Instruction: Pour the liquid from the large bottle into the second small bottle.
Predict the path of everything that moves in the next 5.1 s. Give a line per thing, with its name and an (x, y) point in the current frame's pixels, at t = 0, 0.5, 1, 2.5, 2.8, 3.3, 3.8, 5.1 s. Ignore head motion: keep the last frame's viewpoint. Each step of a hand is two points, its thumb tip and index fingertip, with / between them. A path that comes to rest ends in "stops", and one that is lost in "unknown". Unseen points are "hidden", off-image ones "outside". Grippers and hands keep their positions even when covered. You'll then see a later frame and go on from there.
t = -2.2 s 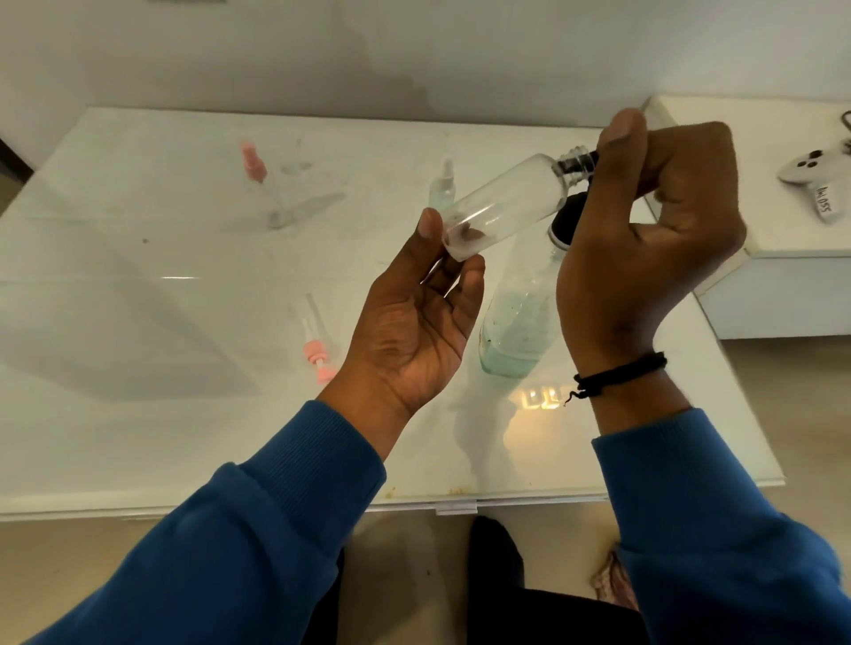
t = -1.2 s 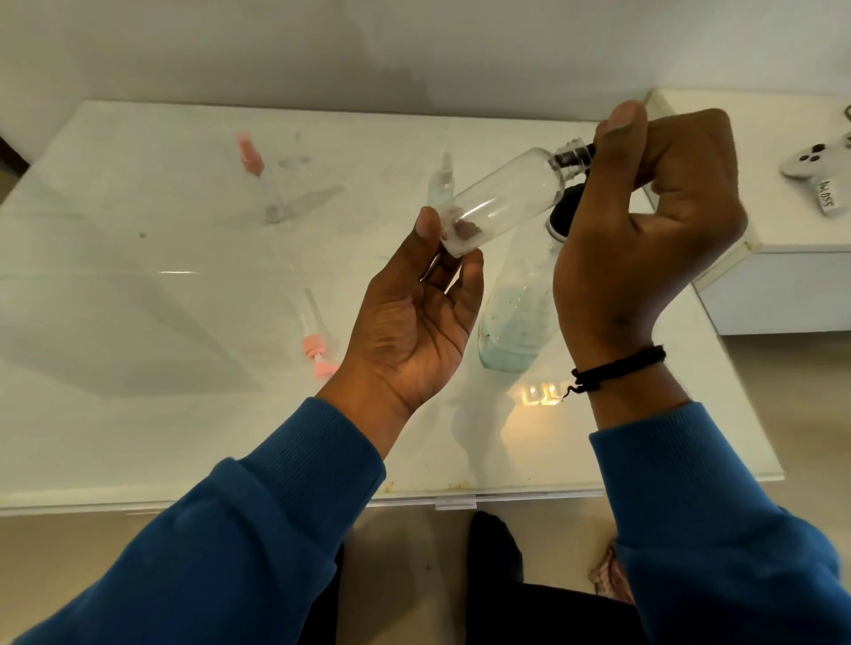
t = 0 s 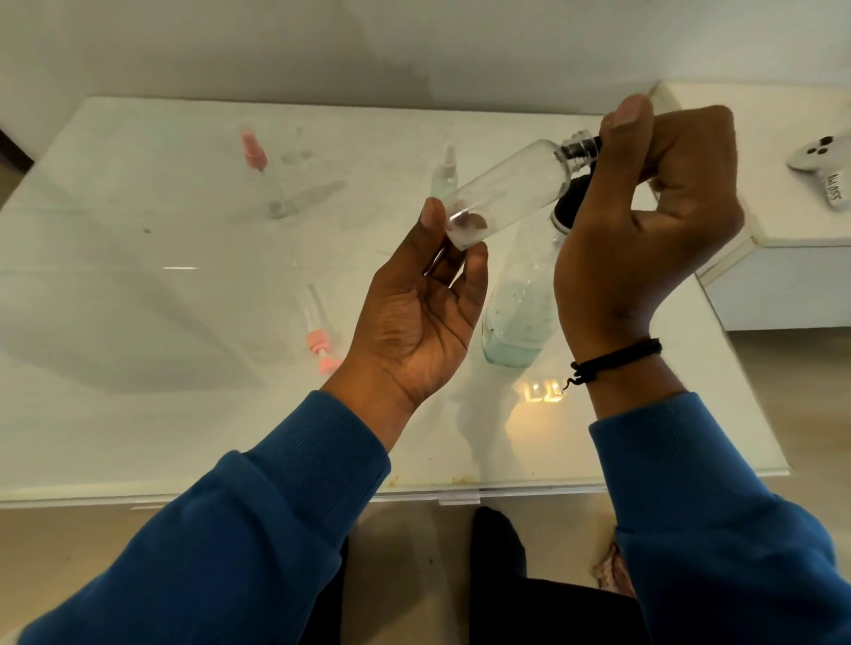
right hand: (652, 114)/(607, 174) (661, 97)/(613, 165) (647, 103)/(605, 167) (650, 115)/(601, 176) (657, 104)/(611, 169) (659, 101)/(613, 167) stops

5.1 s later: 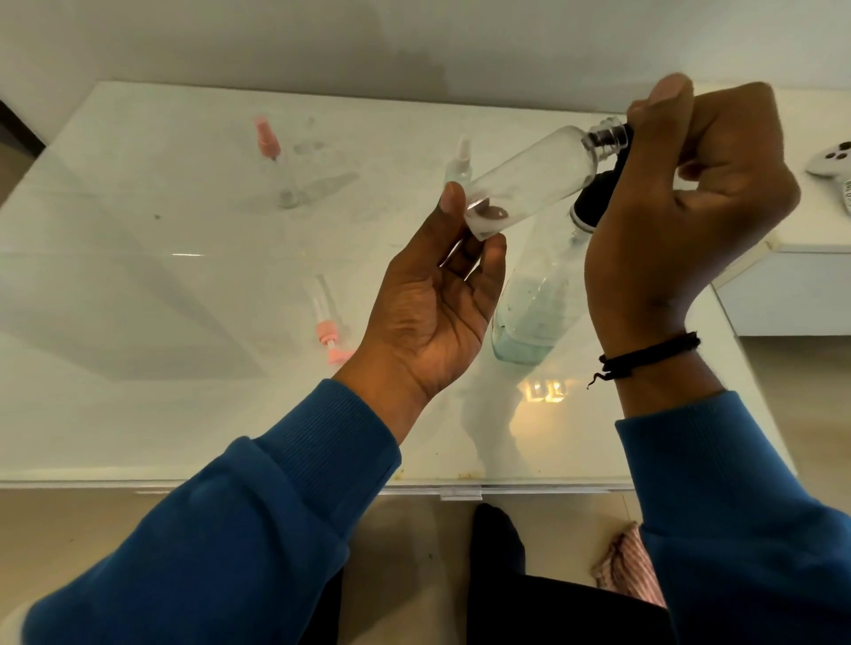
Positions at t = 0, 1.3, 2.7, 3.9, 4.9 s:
right hand: (687, 93)/(635, 156) (687, 95)/(636, 158) (684, 105)/(634, 173) (690, 95)/(637, 165) (694, 94)/(639, 160)

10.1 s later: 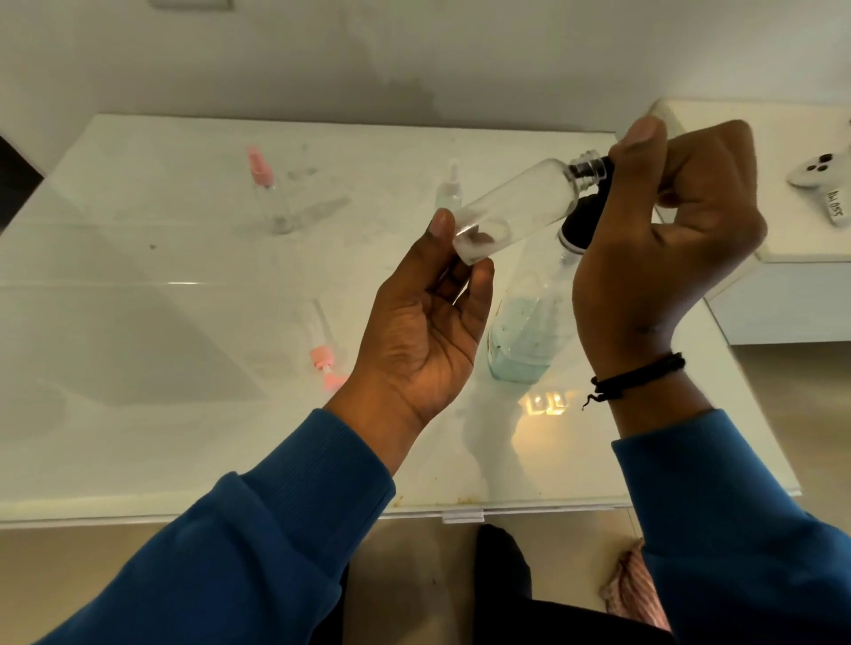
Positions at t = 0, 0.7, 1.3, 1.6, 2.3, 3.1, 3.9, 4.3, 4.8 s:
right hand: (663, 135)/(619, 201) (665, 129)/(621, 195) (662, 133)/(616, 196) (658, 137)/(615, 202) (669, 120)/(622, 184) (660, 133)/(616, 192) (666, 126)/(620, 191) (669, 116)/(623, 183) (662, 135)/(619, 194)

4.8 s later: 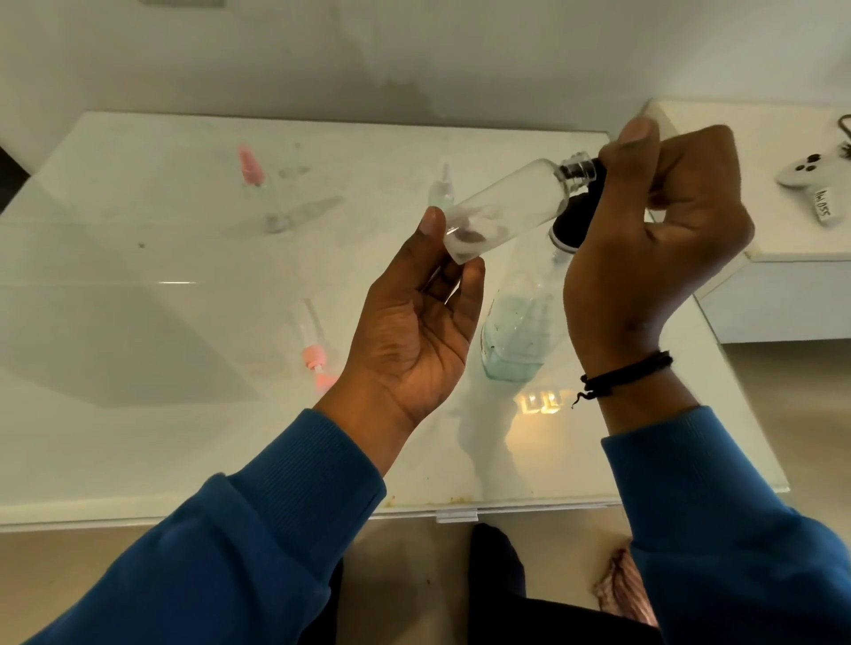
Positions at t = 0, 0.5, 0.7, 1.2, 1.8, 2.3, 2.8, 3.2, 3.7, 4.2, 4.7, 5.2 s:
right hand: (649, 134)/(607, 193) (650, 125)/(608, 190) (656, 125)/(611, 194) (649, 138)/(605, 199) (649, 138)/(604, 203) (663, 119)/(617, 184) (643, 136)/(602, 196) (647, 133)/(607, 198) (654, 125)/(610, 189) (659, 132)/(617, 195) (650, 134)/(609, 195) (658, 125)/(617, 188)

